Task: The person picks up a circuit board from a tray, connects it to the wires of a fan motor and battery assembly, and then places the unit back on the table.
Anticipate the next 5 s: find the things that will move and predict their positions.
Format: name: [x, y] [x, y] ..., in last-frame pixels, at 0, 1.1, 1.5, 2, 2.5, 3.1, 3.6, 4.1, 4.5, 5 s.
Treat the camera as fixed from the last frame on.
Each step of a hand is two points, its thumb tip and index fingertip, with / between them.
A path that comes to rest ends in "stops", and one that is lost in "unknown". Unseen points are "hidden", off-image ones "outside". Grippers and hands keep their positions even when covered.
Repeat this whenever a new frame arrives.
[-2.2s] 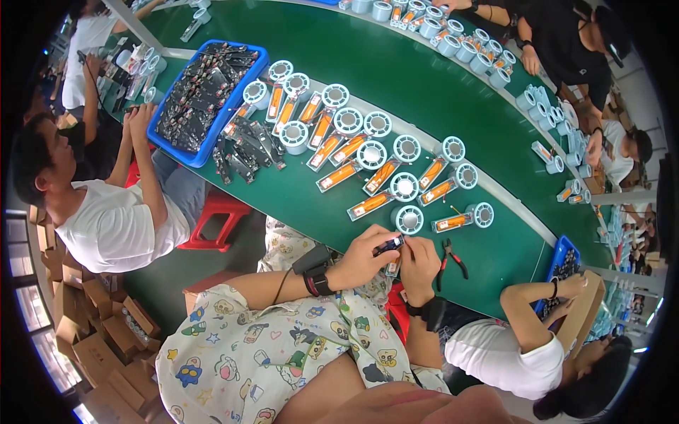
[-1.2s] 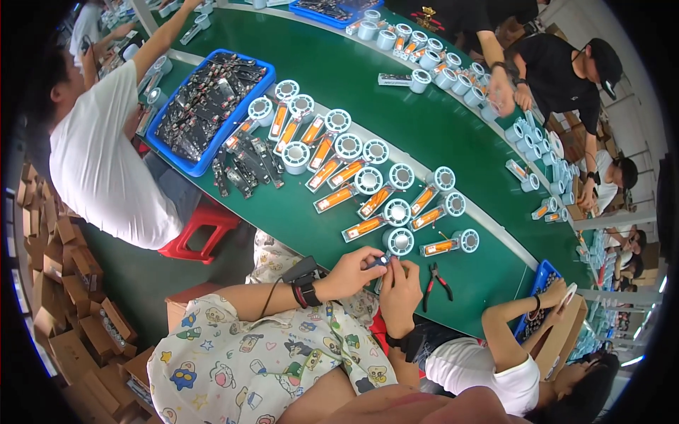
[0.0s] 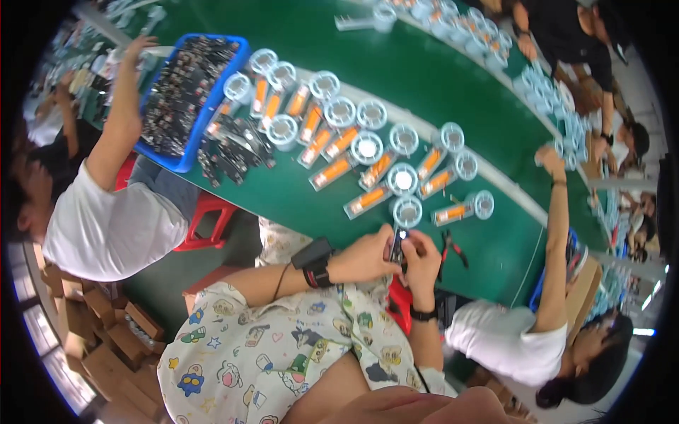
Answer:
light blue handheld fan assembly: [403, 228] [401, 224] [399, 228] [398, 232] [402, 228] [399, 228] [440, 197] [430, 59] [385, 46] [385, 46]
black circuit board: [398, 246] [393, 241] [388, 251] [389, 258] [395, 257] [394, 246] [433, 218] [431, 68] [384, 55] [384, 55]
left hand: [397, 269]/[387, 245] [391, 253]/[391, 243] [394, 249]/[397, 239] [403, 241]/[405, 234] [411, 242]/[404, 232] [409, 258]/[401, 235] [360, 230]/[352, 227] [331, 208]/[329, 205] [270, 158]/[268, 146] [264, 156]/[268, 146]
right hand: [405, 242]/[407, 232] [410, 242]/[410, 231] [411, 244]/[409, 229] [413, 238]/[414, 227] [423, 230]/[423, 225] [410, 239]/[415, 231] [463, 221]/[465, 221] [432, 77]/[445, 81] [396, 168]/[398, 158] [377, 226]/[377, 218]

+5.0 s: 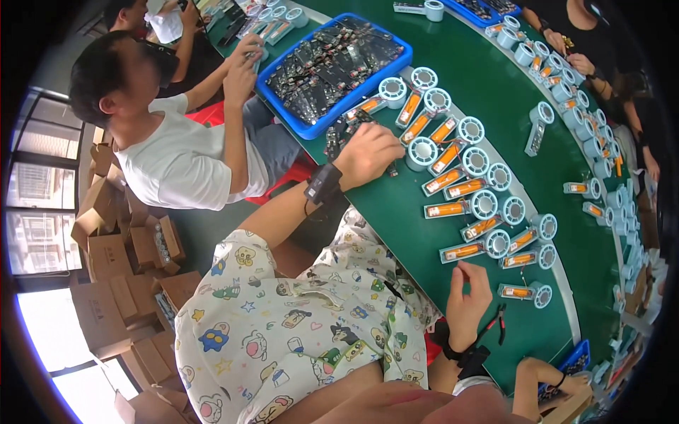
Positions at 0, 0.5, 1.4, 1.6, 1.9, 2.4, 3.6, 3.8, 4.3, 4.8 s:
light blue handheld fan assembly: [527, 294] [527, 294] [519, 291] [483, 292] stops
black circuit board: [390, 164] [444, 293] [477, 275] [475, 274] [476, 274] [471, 279] [458, 284] [459, 285] [464, 288] [465, 285]
left hand: [393, 162]/[403, 156] [441, 302]/[454, 291] [482, 282]/[489, 271] [478, 281]/[488, 270] [475, 278]/[486, 269] [469, 286]/[479, 278] [460, 290]/[462, 289] [459, 293]/[463, 290] [466, 295]/[478, 287] [462, 293]/[475, 282]
right hand: [459, 272]/[462, 265] [428, 289]/[452, 267] [506, 286]/[509, 283] [485, 290]/[490, 288] [480, 289]/[487, 286] [476, 288]/[483, 290] [462, 297]/[470, 292] [464, 297]/[474, 293] [457, 313]/[466, 309] [468, 310]/[471, 305]

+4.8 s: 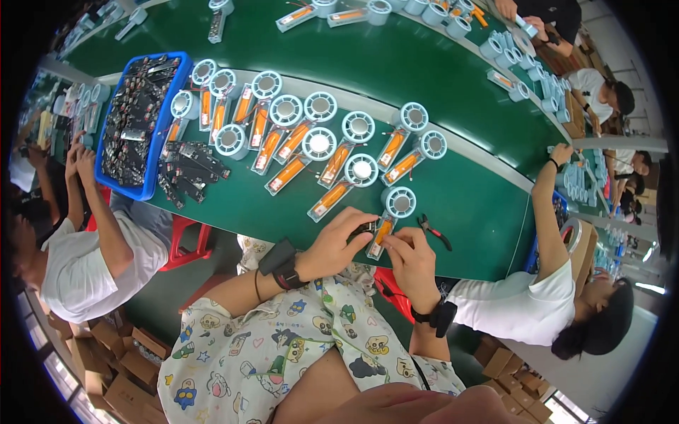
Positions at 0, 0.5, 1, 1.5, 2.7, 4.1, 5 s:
left hand: [368, 236]/[375, 218] [369, 240]/[376, 221] [373, 239]/[382, 221] [374, 242]/[384, 225] stops
right hand: [390, 246]/[389, 240] [388, 231]/[392, 222] [388, 233]/[390, 226] [388, 237]/[389, 230] [384, 240]/[384, 234] [387, 234]/[383, 229] [384, 235]/[380, 229]

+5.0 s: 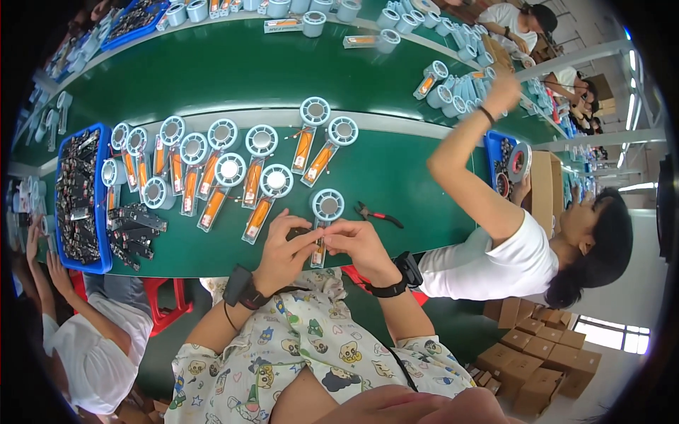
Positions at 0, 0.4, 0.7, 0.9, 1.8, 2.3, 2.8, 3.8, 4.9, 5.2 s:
light blue handheld fan assembly: [324, 224] [320, 229] [320, 229] [319, 233] [322, 231] [323, 228] [318, 227] [318, 232] [353, 191] [193, 46]
black circuit board: [300, 232] [302, 237] [302, 238] [303, 241] [306, 236] [304, 236] [305, 234] [330, 244] [376, 213] [288, 68]
left hand: [311, 247]/[321, 233] [313, 249]/[325, 236] [312, 247]/[325, 235] [310, 248]/[323, 236] [314, 241]/[318, 225] [314, 240]/[315, 227] [317, 236]/[315, 226] [327, 234]/[319, 228] [347, 274]/[339, 259] [345, 290]/[348, 282]
right hand: [326, 238]/[321, 233] [328, 240]/[321, 235] [327, 245]/[321, 236] [327, 249]/[321, 237] [325, 242]/[324, 233] [328, 234]/[328, 223] [329, 233]/[328, 222] [334, 224]/[334, 216] [374, 214]/[381, 213] [277, 66]/[293, 66]

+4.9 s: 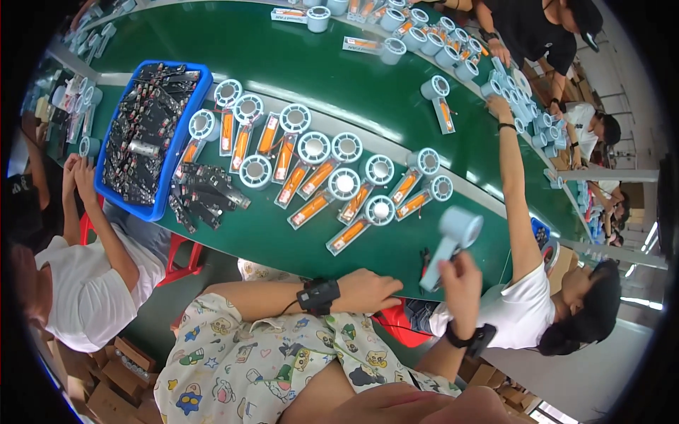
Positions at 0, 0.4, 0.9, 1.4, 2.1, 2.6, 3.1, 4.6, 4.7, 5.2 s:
light blue handheld fan assembly: [451, 245] [380, 64] [251, 90] stops
black circuit board: [441, 260] [390, 87] [255, 73] stops
light blue handheld fan assembly: [377, 48] [377, 48] [364, 49] [301, 61] [285, 61] [244, 10] [237, 29] [380, 243] stops
light blue handheld fan assembly: [304, 17] [304, 17] [304, 17] [304, 17] [304, 17] [254, 29] [261, 49] [392, 260] stops
left hand: [394, 300]/[391, 285] [380, 312]/[386, 306] [396, 312]/[394, 305] [397, 309]/[397, 302] [401, 308]/[402, 304] [397, 301]/[399, 297] [407, 304]/[406, 301] [257, 223]/[265, 210] [234, 204]/[244, 190] [284, 241]/[290, 235]
right hand: [441, 260]/[444, 261] [398, 97]/[408, 102] [350, 48]/[353, 40] [309, 55]/[287, 49] [288, 55]/[272, 48] [239, 29]/[244, 16] [242, 43]/[241, 32] [388, 269]/[384, 259] [387, 268]/[384, 261] [379, 271]/[378, 270]

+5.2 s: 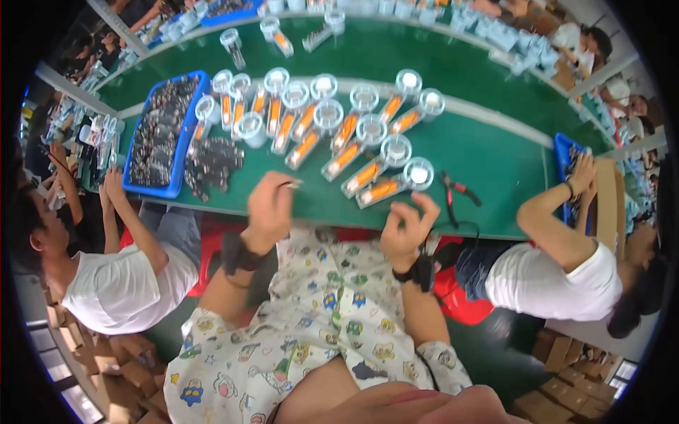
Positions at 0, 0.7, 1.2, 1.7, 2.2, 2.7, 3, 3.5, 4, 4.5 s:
light blue handheld fan assembly: [399, 182] [399, 187] [406, 188] [405, 188] [407, 189] [411, 190] [406, 191] stops
black circuit board: [289, 184] [366, 225] [369, 208] [371, 208] [372, 215] [377, 209] [373, 207] [374, 204] [379, 204] [389, 208]
left hand: [285, 187]/[290, 179] [361, 230]/[369, 212] [378, 217]/[380, 198] [383, 213]/[386, 193] [379, 221]/[387, 206] [387, 216]/[392, 203] [380, 212]/[385, 195] [382, 209]/[386, 190] [385, 211]/[394, 189] [391, 214]/[401, 192]
right hand: [398, 211]/[395, 207] [380, 204]/[382, 193] [391, 207]/[390, 196] [394, 210]/[395, 199] [395, 218]/[395, 202] [399, 219]/[393, 207] [413, 220]/[413, 209] [399, 227]/[392, 218] [404, 203]/[406, 196] [407, 204]/[404, 192]

